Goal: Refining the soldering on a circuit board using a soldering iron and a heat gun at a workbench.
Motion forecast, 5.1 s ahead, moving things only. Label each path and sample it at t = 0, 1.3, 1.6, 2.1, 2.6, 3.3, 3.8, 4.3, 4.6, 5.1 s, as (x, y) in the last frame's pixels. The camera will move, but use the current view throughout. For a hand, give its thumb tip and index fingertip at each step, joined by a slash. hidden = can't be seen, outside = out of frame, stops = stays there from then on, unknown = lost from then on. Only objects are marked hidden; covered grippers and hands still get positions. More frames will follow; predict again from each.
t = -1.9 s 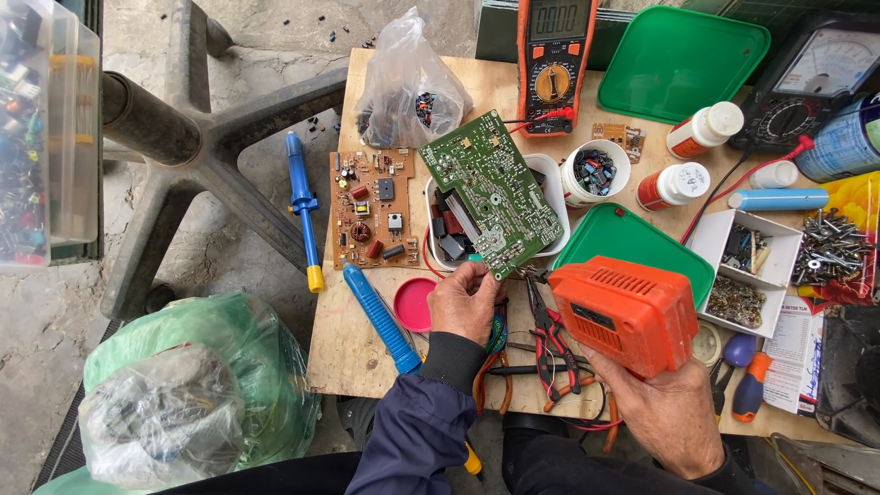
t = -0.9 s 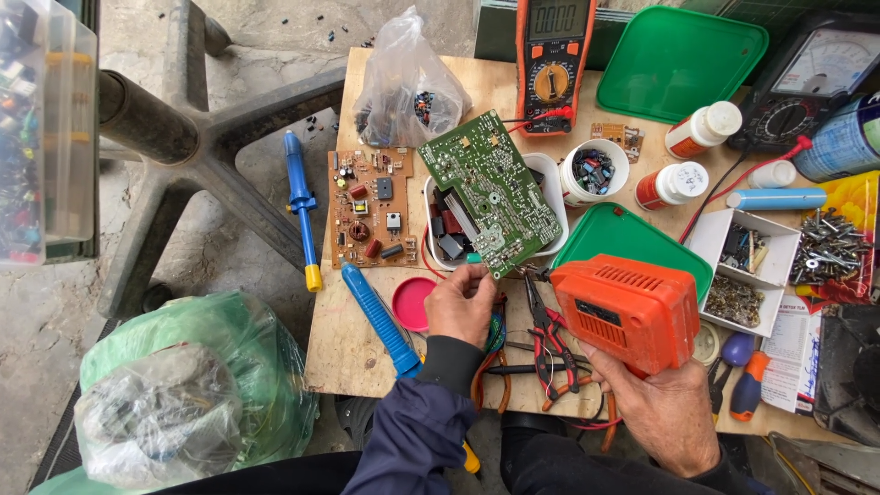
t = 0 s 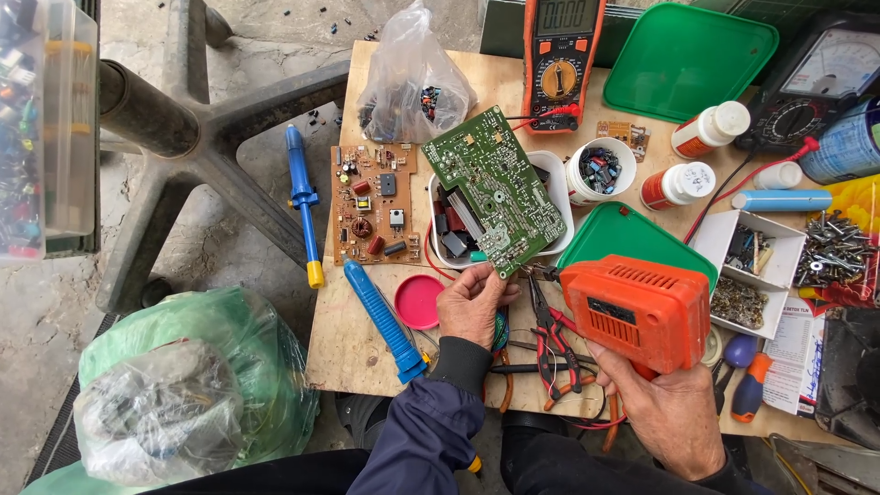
right hand: (598, 346)/(601, 368) (600, 348)/(605, 364) (599, 350)/(607, 363) (598, 354)/(612, 348) (603, 352)/(613, 347) (598, 339)/(597, 362) (598, 339)/(597, 371) (596, 342)/(598, 358) (595, 336)/(596, 354) (600, 340)/(599, 366)

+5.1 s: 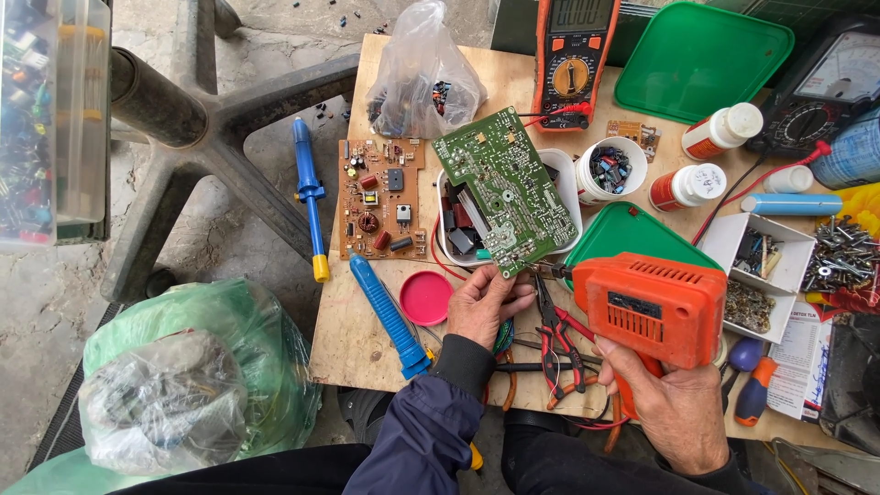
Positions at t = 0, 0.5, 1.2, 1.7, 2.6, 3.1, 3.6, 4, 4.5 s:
orange soldering gun: (649, 313) (646, 309) (645, 313) (645, 312) (646, 309) (643, 309) (642, 314) (646, 310) (699, 330)
right hand: (606, 340)/(604, 366) (605, 337)/(599, 342) (603, 338)/(601, 367) (602, 337)/(600, 368) (603, 332)/(594, 349) (601, 331)/(593, 351) (601, 340)/(601, 369) (603, 331)/(594, 344) (647, 342)/(621, 352)

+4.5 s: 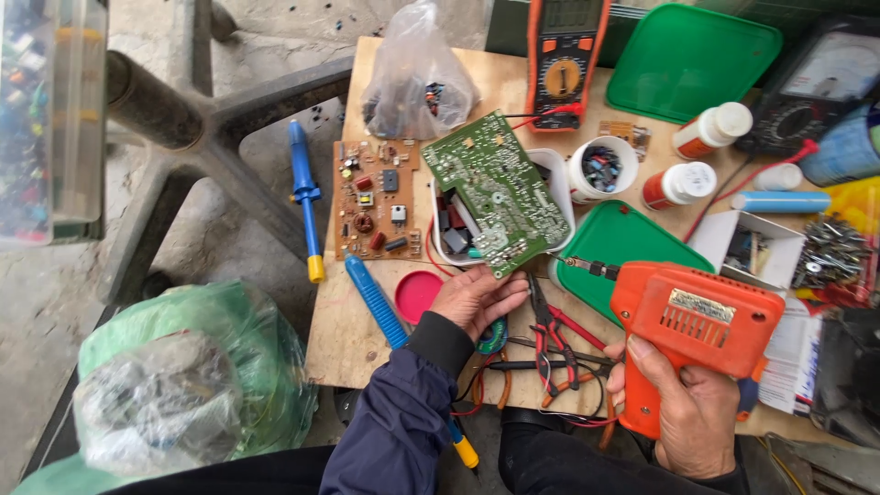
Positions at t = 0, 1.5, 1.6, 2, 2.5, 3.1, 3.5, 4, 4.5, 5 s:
orange soldering gun: (687, 326) (832, 361) (830, 361) (832, 361) outside outside outside outside outside (841, 386)
large blue desoldering pump with yellow cap: (397, 341) (397, 341) (397, 341) (397, 341) (418, 365) (410, 333) (413, 366) (470, 366) (465, 435) (560, 455)
right hand: (637, 339)/(612, 349) (763, 369)/(752, 387) (763, 368)/(752, 389) (765, 368)/(747, 392) outside outside outside outside (862, 421)/(839, 381) (759, 398)/(720, 379)

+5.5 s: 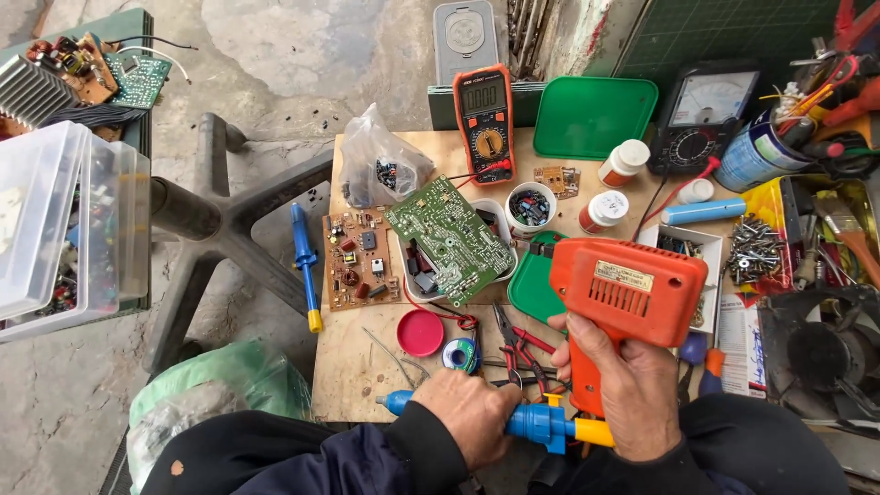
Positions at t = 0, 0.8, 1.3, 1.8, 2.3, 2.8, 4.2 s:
orange soldering gun: (622, 296) (709, 374) (566, 351) (567, 353) (565, 353) (561, 352) (556, 352)
large blue desoldering pump with yellow cap: (529, 422) (301, 324) (361, 251) (346, 266) (345, 265) (352, 265) (363, 264)
left hand: (506, 428)/(495, 410) (351, 314)/(336, 272) (363, 240)/(371, 212) (336, 239)/(344, 242) (302, 266)/(349, 237) (320, 263)/(356, 245) (339, 259)/(361, 244)
right hand: (577, 316)/(564, 315) (627, 371)/(740, 317) (526, 377)/(539, 346) (526, 379)/(549, 336) (523, 380)/(517, 363) (524, 380)/(514, 358) (517, 367)/(519, 376)

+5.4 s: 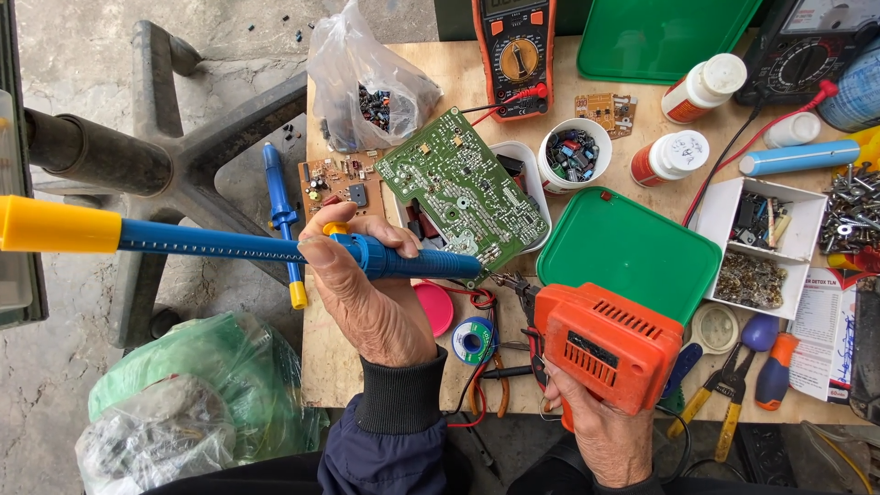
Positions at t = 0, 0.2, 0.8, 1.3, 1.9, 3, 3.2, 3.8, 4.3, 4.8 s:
orange soldering gun: (605, 348) (606, 348) (602, 343) (720, 373) (753, 395) (728, 391) (648, 383) (596, 355) stops
large blue desoldering pump with yellow cap: (346, 254) (350, 250) (374, 221) (452, 330) (490, 484) (421, 431) (343, 378) (306, 276) (322, 264) (332, 263)
left hand: (309, 245)/(353, 212) (314, 241)/(354, 208) (372, 189)/(398, 190) (465, 352)/(452, 291) (463, 474)/(476, 459) (420, 432)/(417, 415) (413, 415)/(377, 338) (266, 268)/(328, 225) (292, 246)/(340, 221) (309, 243)/(351, 219)
right hand: (553, 365)/(554, 365) (553, 366)/(553, 365) (551, 365)/(559, 346) (639, 374)/(701, 316) (665, 411)/(656, 378) (656, 396)/(661, 348) (586, 398)/(592, 375) (548, 392)/(539, 364) (549, 390)/(539, 364) (546, 377)/(555, 362)

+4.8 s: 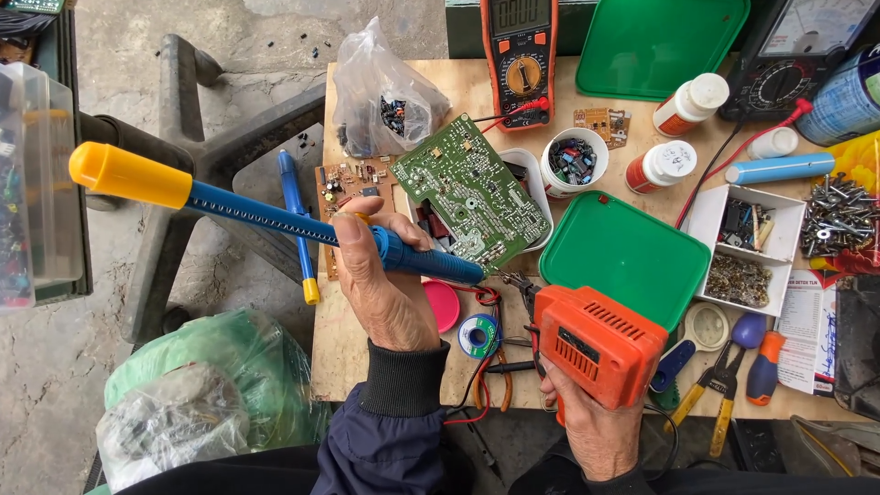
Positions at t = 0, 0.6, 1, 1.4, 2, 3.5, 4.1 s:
orange soldering gun: (598, 346) (599, 348) (599, 346) (601, 347) (602, 348) (679, 304) (680, 327)
large blue desoldering pump with yellow cap: (363, 243) (377, 241) (380, 240) (385, 235) (398, 225) (367, 307) (381, 302)
left hand: (347, 223)/(379, 207) (361, 213)/(383, 205) (367, 212)/(385, 203) (374, 208)/(390, 199) (401, 195)/(417, 193) (395, 318)/(355, 295) (396, 307)/(357, 289)
right hand: (548, 366)/(557, 353) (552, 368)/(558, 347) (551, 367)/(559, 348) (552, 368)/(564, 341) (552, 365)/(559, 347) (638, 298)/(618, 303) (699, 410)/(712, 373)

